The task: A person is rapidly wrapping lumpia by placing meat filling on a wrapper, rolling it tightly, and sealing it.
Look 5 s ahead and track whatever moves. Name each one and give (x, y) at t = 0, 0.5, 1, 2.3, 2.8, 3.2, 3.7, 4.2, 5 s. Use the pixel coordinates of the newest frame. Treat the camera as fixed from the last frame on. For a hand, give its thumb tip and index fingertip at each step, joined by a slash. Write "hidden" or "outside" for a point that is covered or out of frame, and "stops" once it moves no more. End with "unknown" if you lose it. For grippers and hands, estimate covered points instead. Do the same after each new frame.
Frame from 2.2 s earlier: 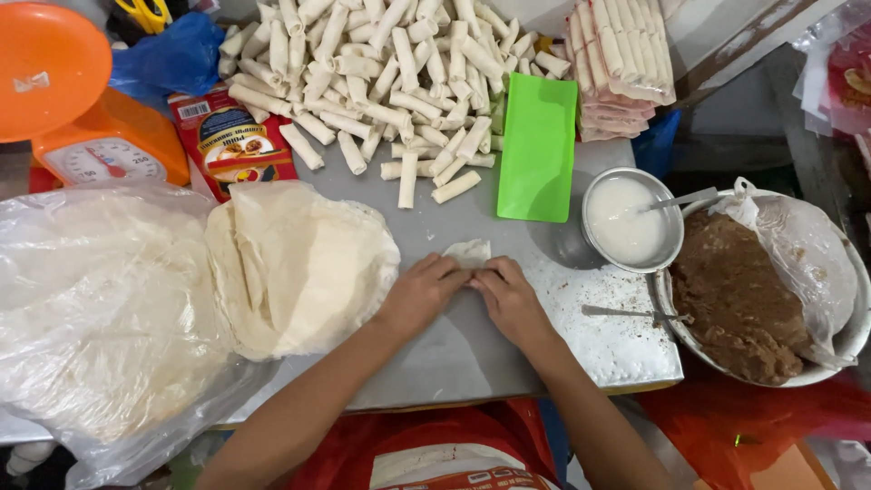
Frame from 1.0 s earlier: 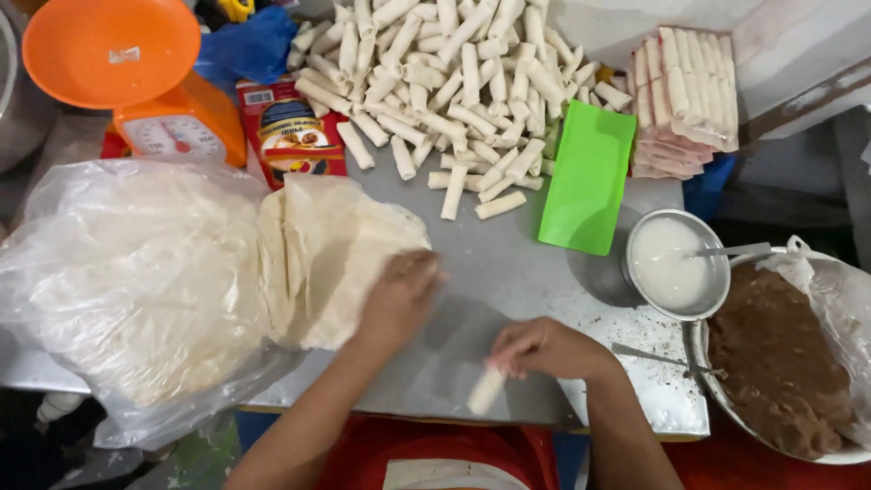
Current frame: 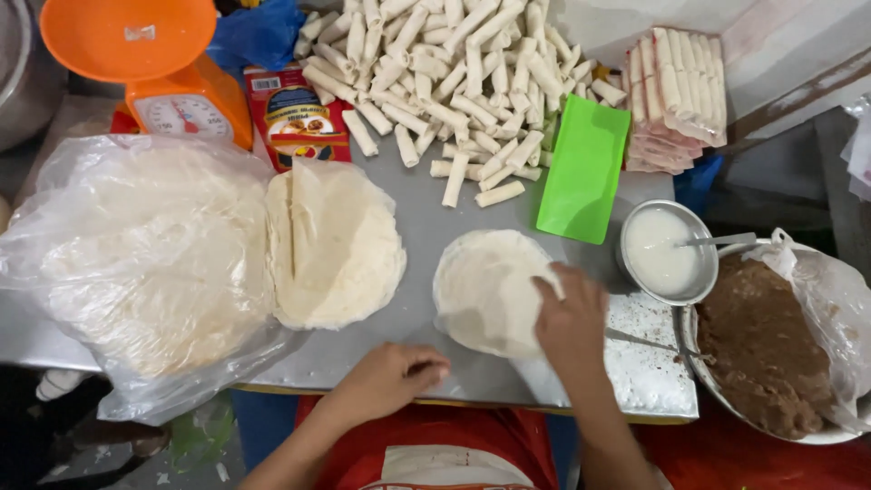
thin lumpia wrapper: (495, 291) (513, 302) (517, 308) (504, 296) (542, 306) (602, 331) (532, 316) (477, 317) (475, 308)
thin lumpia wrapper: hidden hidden hidden hidden (464, 306) (340, 240) stops
left hand: (446, 370)/(449, 376) (460, 266)/(454, 255) (469, 285)/(470, 275) (464, 282)/(444, 309) (449, 265)/(448, 263) (338, 235)/(292, 180) (493, 305)/(526, 304) (442, 361)/(448, 346) (471, 375)/(467, 349)
right hand: (553, 307)/(537, 279) (498, 366)/(500, 365) (489, 303)/(486, 302) (515, 329)/(519, 284) (568, 290)/(559, 293) (655, 308)/(672, 329) (592, 367)/(573, 335) (655, 275)/(662, 252) (515, 311)/(533, 263)

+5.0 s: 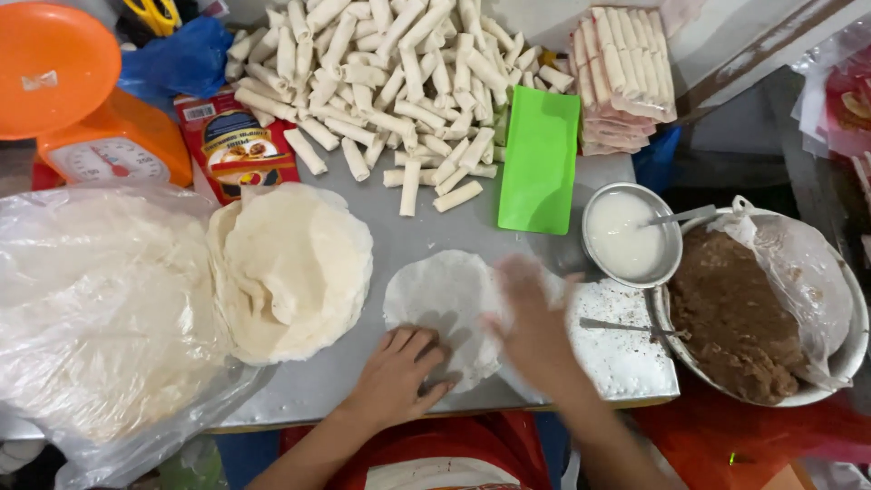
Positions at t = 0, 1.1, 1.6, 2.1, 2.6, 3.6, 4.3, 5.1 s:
thin lumpia wrapper: (445, 316) (473, 287) (479, 294) (461, 314) stops
metal fork: (630, 327) (630, 327) (668, 336) (664, 323) (659, 306) (729, 302) (494, 330) (485, 340)
dollop of brown meat filling: hidden hidden hidden hidden (626, 296) (451, 337) stops
left hand: (449, 384)/(443, 357) (436, 380)/(436, 363) (432, 328)/(461, 320) (433, 382)/(454, 369) (439, 375)/(452, 364) (439, 381)/(442, 370) stops
right hand: (485, 315)/(498, 264) (453, 342)/(423, 295) (698, 359)/(695, 362) (728, 323)/(748, 292) (712, 340)/(679, 308) (784, 345)/(771, 336) (555, 350)/(511, 326) (557, 349)/(512, 336)

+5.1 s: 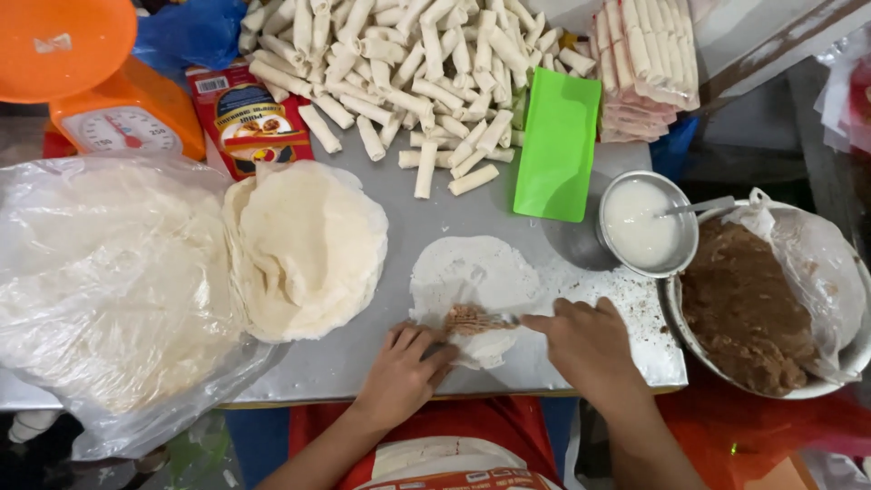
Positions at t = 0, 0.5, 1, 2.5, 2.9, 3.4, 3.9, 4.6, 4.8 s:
thin lumpia wrapper: (475, 298) (476, 287) (476, 279) (468, 295) (470, 286) (472, 284) (473, 259) (448, 343) hidden
metal fork: (495, 323) (711, 278) (646, 338) stops
left hand: (450, 361)/(454, 350) (468, 310)/(473, 306) (460, 308)/(475, 276) (445, 346)/(465, 315) (460, 312)/(465, 308) (462, 301)/(463, 291) (462, 256)/(459, 257) (366, 281)/(369, 263) (317, 276)/(313, 269)
right hand: (568, 332)/(522, 319) (740, 326)/(737, 288) (465, 300)/(463, 283) (470, 340)/(473, 324) (476, 312)/(473, 309) (475, 305)/(473, 289) (490, 257)/(480, 252) (476, 323)/(464, 320) (478, 310)/(478, 241)

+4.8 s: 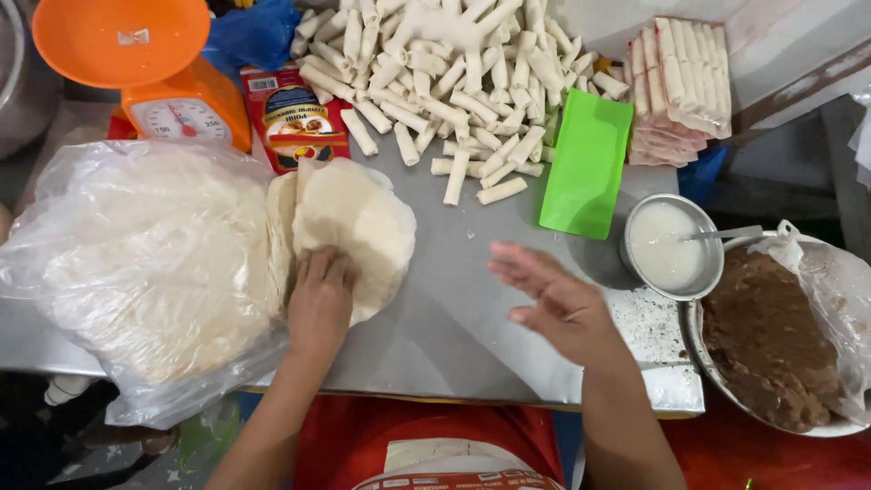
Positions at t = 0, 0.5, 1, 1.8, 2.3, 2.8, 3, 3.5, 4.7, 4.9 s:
thin lumpia wrapper: (352, 234) (492, 280) (489, 274) (469, 335) (587, 279) (529, 336) (515, 291) (504, 301) stops
metal fork: (667, 363) (667, 363) (667, 363) (667, 363) (667, 363) (667, 363) (667, 363) (667, 363) (667, 363) (697, 363)
left hand: (348, 271)/(345, 264) (419, 290)/(422, 278) (443, 308)/(445, 308) (454, 281)/(447, 280) (357, 234)/(312, 194) (502, 340)/(498, 335) (477, 301)/(498, 286) (484, 368)/(482, 344) (481, 369)/(492, 345) (476, 352)/(489, 349)
right hand: (508, 316)/(515, 249) (547, 317)/(526, 306) (464, 315)/(461, 313) (510, 323)/(510, 310) (639, 265)/(638, 241) (567, 341)/(556, 305) (651, 261)/(684, 235) (535, 302)/(552, 259) (555, 343)/(584, 313) (755, 386)/(753, 393)

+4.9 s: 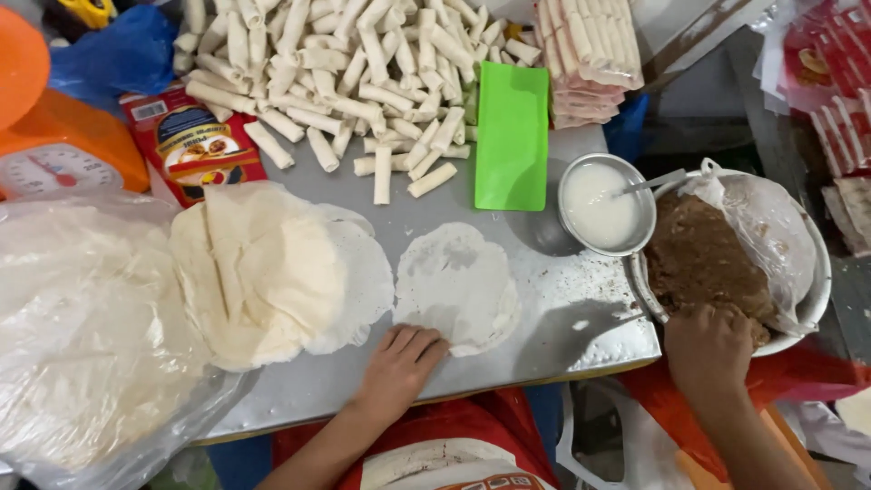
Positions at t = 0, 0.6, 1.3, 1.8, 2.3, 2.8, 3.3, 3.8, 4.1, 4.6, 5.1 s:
thin lumpia wrapper: (456, 289) (455, 288) (454, 290) (453, 289) (455, 280) (455, 280) (455, 280) (450, 275) (451, 272) (450, 266) (440, 287)
metal fork: (640, 316) (570, 314) (471, 312) (472, 308) (474, 328) (467, 318) (534, 310) (597, 302) stops
left hand: (433, 349)/(445, 343) (441, 346)/(445, 337) (438, 344)/(442, 343) (436, 350)/(443, 342) (443, 304)/(456, 310) (464, 303)/(453, 281) (461, 310)/(460, 316) (441, 325)/(449, 294) (443, 308)/(446, 298) (399, 296)/(409, 291) (417, 345)/(434, 318)
right hand: (698, 322)/(698, 329) (678, 290)/(689, 273) (531, 318)/(476, 304) (554, 314)/(505, 302) (517, 362)/(487, 326) (489, 354)/(479, 315) (699, 314)/(692, 315) (439, 329)/(441, 312) (492, 321)/(481, 304) (497, 304)/(483, 292) (448, 348)/(433, 327)

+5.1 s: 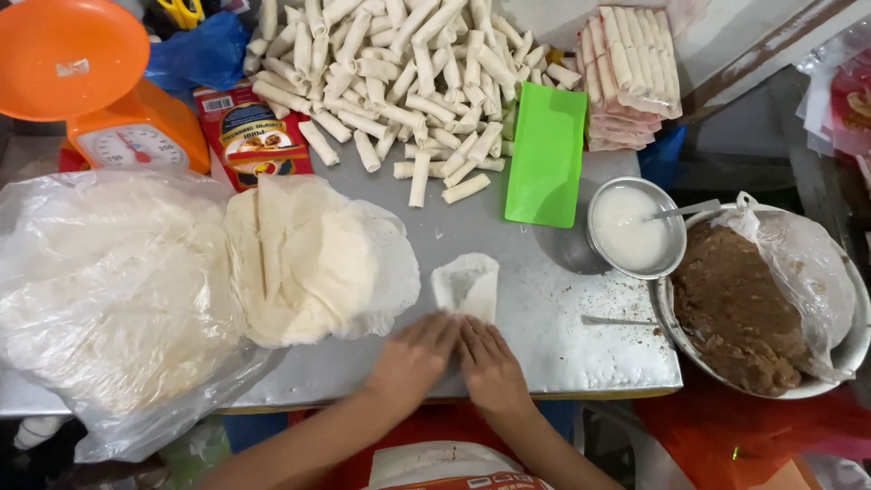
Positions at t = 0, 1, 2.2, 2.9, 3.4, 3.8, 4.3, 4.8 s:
thin lumpia wrapper: (465, 291) (473, 280) (444, 191) hidden hidden hidden hidden hidden
thin lumpia wrapper: (351, 268) (351, 268) (349, 268) (496, 289) (475, 263) (464, 291) stops
left hand: (438, 345)/(457, 320) (468, 301)/(471, 299) (328, 246)/(300, 221) (429, 295)/(435, 266) (450, 319)/(443, 308) (489, 382)/(494, 350) (462, 358)/(430, 298) (460, 362)/(435, 304)
right hand: (468, 351)/(455, 329) (479, 310)/(477, 293) (487, 268)/(489, 220) (580, 277)/(578, 249) (613, 244)/(636, 209) (617, 241)/(640, 217) (432, 282)/(463, 236) (446, 305)/(469, 257)

